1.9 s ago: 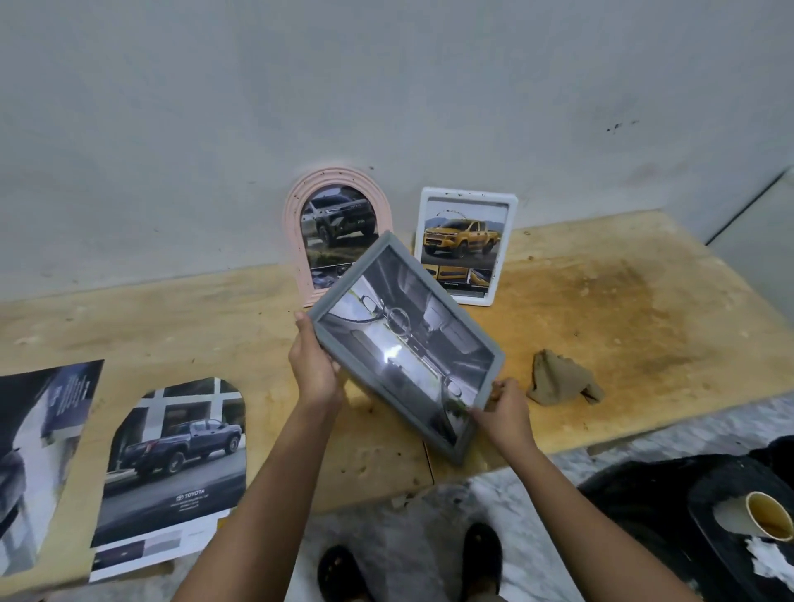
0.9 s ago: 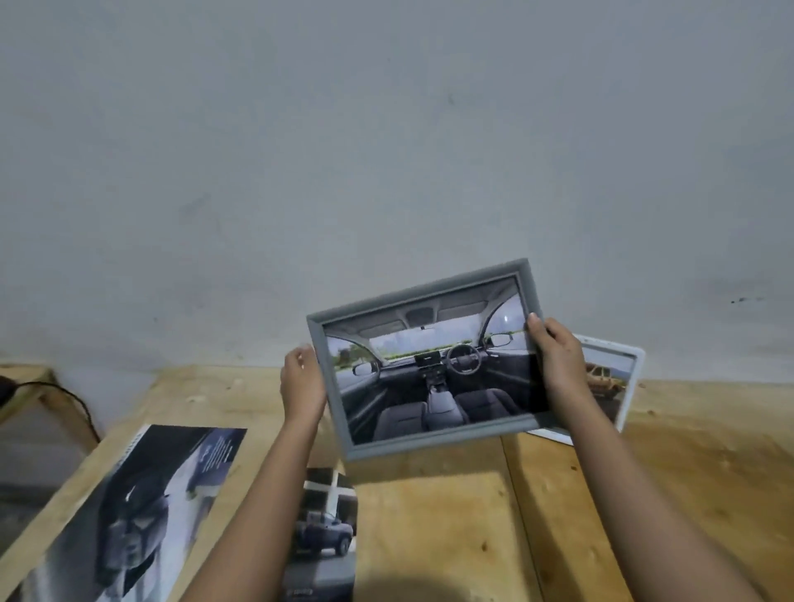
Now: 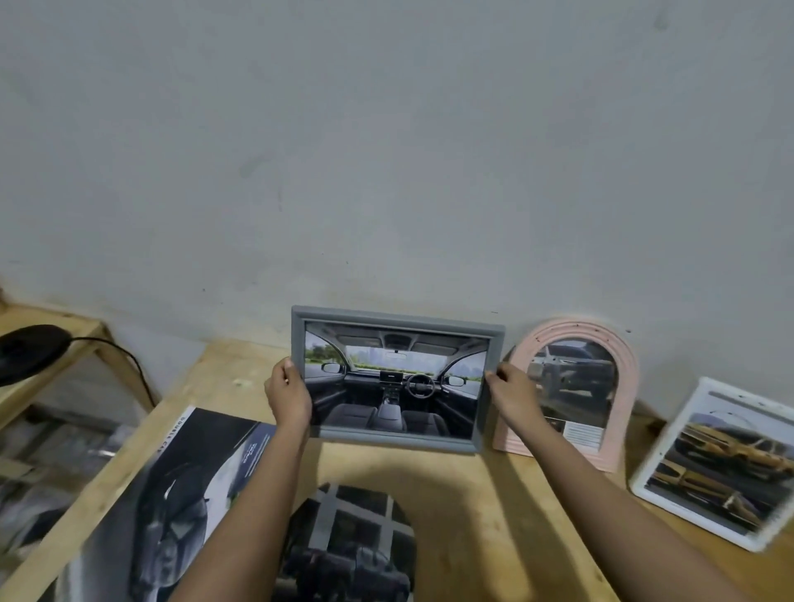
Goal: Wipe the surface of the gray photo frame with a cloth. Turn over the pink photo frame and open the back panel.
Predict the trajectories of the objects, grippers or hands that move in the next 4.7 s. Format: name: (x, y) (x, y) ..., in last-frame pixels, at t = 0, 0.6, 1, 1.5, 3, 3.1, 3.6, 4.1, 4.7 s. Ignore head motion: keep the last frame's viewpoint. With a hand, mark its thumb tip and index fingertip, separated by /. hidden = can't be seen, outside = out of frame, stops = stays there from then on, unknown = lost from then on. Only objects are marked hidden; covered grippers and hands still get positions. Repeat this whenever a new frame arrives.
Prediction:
gray rectangular photo frame: (393, 380) (384, 359) stops
pink arched photo frame: (571, 392) (571, 392) (571, 392) (571, 392) (573, 409) (579, 416) (617, 490) (557, 571) (550, 587)
brown arched back panel: hidden hidden hidden hidden hidden hidden hidden (572, 569) (564, 585)
arched SUV and dashboard picture: (571, 392) (571, 392) (571, 392) (571, 392) (578, 410) (585, 419) (631, 508) hidden hidden
left hand: (285, 362)/(299, 371) (292, 346)/(303, 357) (303, 342)/(301, 344) (299, 341)/(300, 343) (513, 360)/(518, 366) (518, 366)/(520, 371) (549, 441)/(559, 438) (511, 482)/(517, 490) (483, 529)/(480, 506)
right hand: (489, 373)/(489, 384) (466, 355)/(461, 367) (471, 360)/(475, 348) (469, 365)/(473, 348) (655, 399)/(649, 388) (669, 417)/(663, 404) (749, 558)/(729, 534) outside outside

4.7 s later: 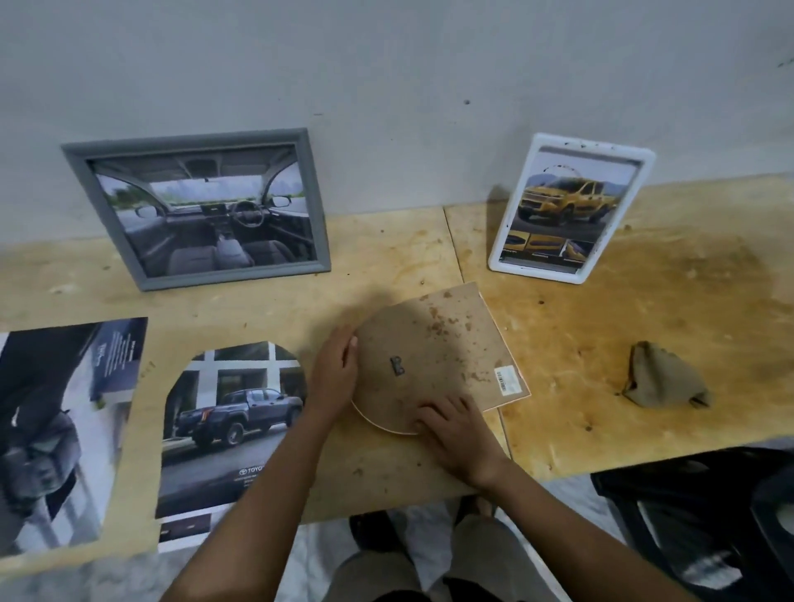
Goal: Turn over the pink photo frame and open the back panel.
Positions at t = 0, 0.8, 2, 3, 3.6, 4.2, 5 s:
pink arched photo frame: (434, 364) (412, 358) stops
brown arched back panel: (434, 357) (425, 362) (420, 353) (426, 342) (421, 285) (558, 335) (558, 357)
left hand: (356, 340)/(355, 323) (414, 426)/(345, 379) (398, 414)/(338, 380) (396, 417)/(336, 380) (389, 418)/(344, 373) (361, 424)/(324, 387) (360, 428)/(321, 389)
right hand: (418, 421)/(416, 416) (384, 358)/(398, 304) (382, 358)/(330, 352) (361, 353)/(330, 350) (378, 220)/(392, 197) (621, 387)/(616, 397) (572, 415)/(595, 438)

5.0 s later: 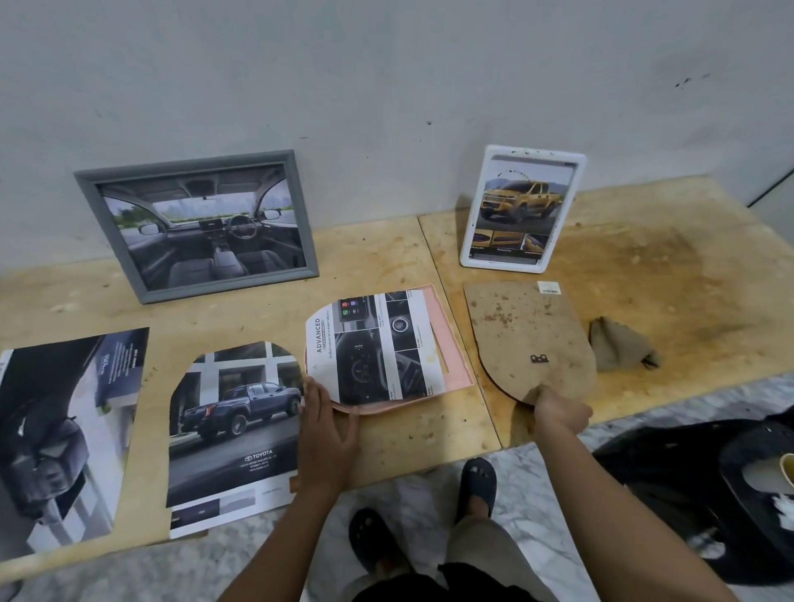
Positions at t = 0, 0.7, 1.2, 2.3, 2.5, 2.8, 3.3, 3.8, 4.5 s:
arched SUV and dashboard picture: (375, 348) (367, 345) (364, 349) (85, 410) outside outside (10, 453) (33, 449) (33, 449)
left hand: (355, 410)/(318, 379) (358, 410)/(314, 380) (356, 406)/(311, 376) (73, 475)/(54, 458) outside outside (45, 458)/(11, 436) (78, 461)/(46, 433) (79, 486)/(64, 438)
right hand: (543, 385)/(566, 406) (436, 362)/(444, 355) (415, 350)/(427, 355) (216, 376)/(210, 346) (146, 437)/(141, 407) (86, 464)/(73, 451) (161, 421)/(175, 408) (248, 425)/(309, 409) (275, 423)/(293, 407)

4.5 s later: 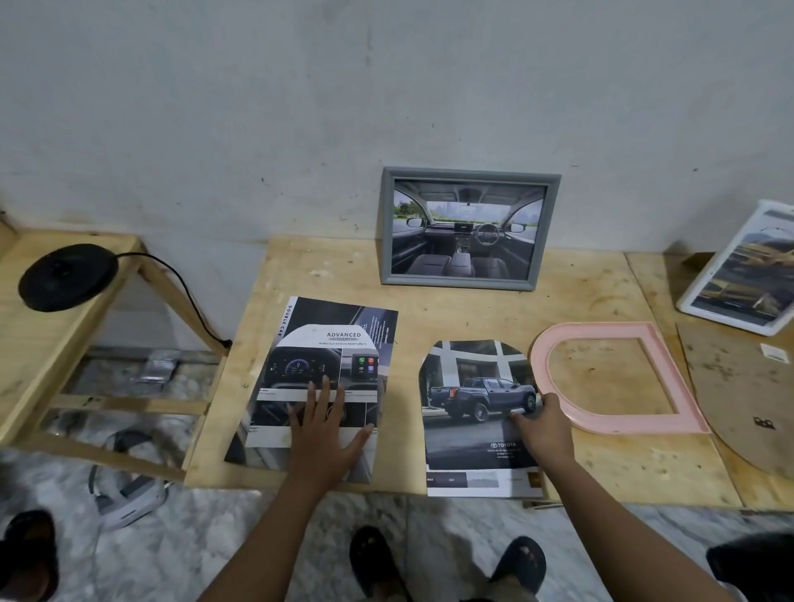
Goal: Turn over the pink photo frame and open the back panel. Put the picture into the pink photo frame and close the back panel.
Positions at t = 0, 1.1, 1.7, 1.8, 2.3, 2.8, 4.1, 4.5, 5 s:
arched blue pickup truck picture: (480, 405) (473, 401) (494, 379) (512, 370) (621, 281) (628, 376) (621, 377) stops
left hand: (373, 426)/(338, 381) (384, 446)/(345, 391) (390, 401)/(362, 386) (415, 368)/(392, 350) (547, 280)/(553, 284) (577, 351)/(572, 355) (594, 404)/(543, 363) (594, 400)/(536, 366) (587, 404)/(537, 387)
right hand: (512, 416)/(530, 406) (505, 412)/(520, 401) (534, 380)/(535, 372) (554, 368)/(554, 359) (695, 296)/(695, 283) (665, 418)/(637, 395) (758, 413)/outside (761, 414)/outside (770, 416)/outside

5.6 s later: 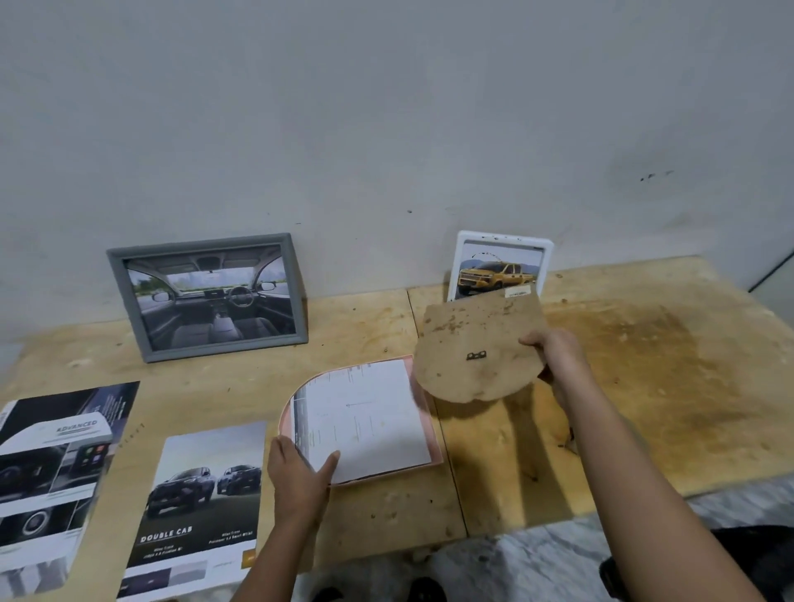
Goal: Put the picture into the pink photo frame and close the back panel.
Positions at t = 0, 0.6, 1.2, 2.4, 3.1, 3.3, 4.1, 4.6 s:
brown arched back panel: (480, 346) (359, 372) (356, 422) (360, 423) stops
left hand: (339, 454)/(292, 440) (311, 430)/(301, 412) (290, 441)/(280, 426) (278, 456)/(274, 437) (291, 443)/(269, 445) (292, 443)/(273, 434) (335, 443)/(289, 417) (334, 443)/(284, 415)
right hand: (521, 340)/(526, 337) (382, 413)/(381, 383) (426, 444)/(431, 437) (416, 466)/(426, 424) (417, 458)/(427, 421) (419, 455)/(430, 419) (402, 446)/(423, 409) (401, 444)/(421, 406)

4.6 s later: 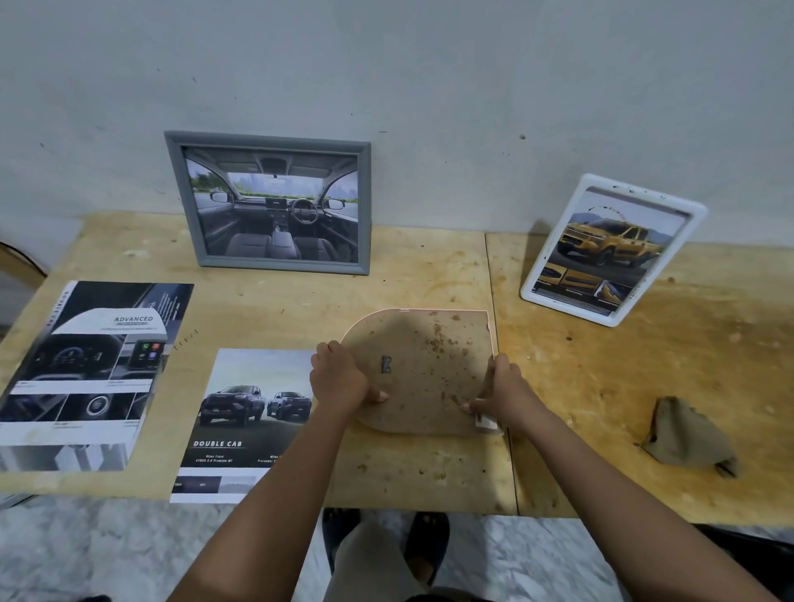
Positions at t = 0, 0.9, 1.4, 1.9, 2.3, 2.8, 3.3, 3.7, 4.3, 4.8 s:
left hand: (390, 390)/(340, 350) (410, 389)/(366, 355) (378, 390)/(362, 362) (355, 370)/(337, 347) (357, 371)/(341, 348) (354, 373)/(338, 352) (382, 374)/(373, 335) (389, 376)/(371, 337) (406, 386)/(373, 338) (403, 391)/(381, 338)
right hand: (461, 406)/(488, 370) (462, 407)/(489, 368) (461, 403)/(491, 367) (449, 421)/(495, 363) (448, 421)/(493, 368) (445, 422)/(480, 351) (430, 428)/(449, 354) (430, 427)/(450, 354) (421, 406)/(450, 365) (420, 408)/(437, 360)

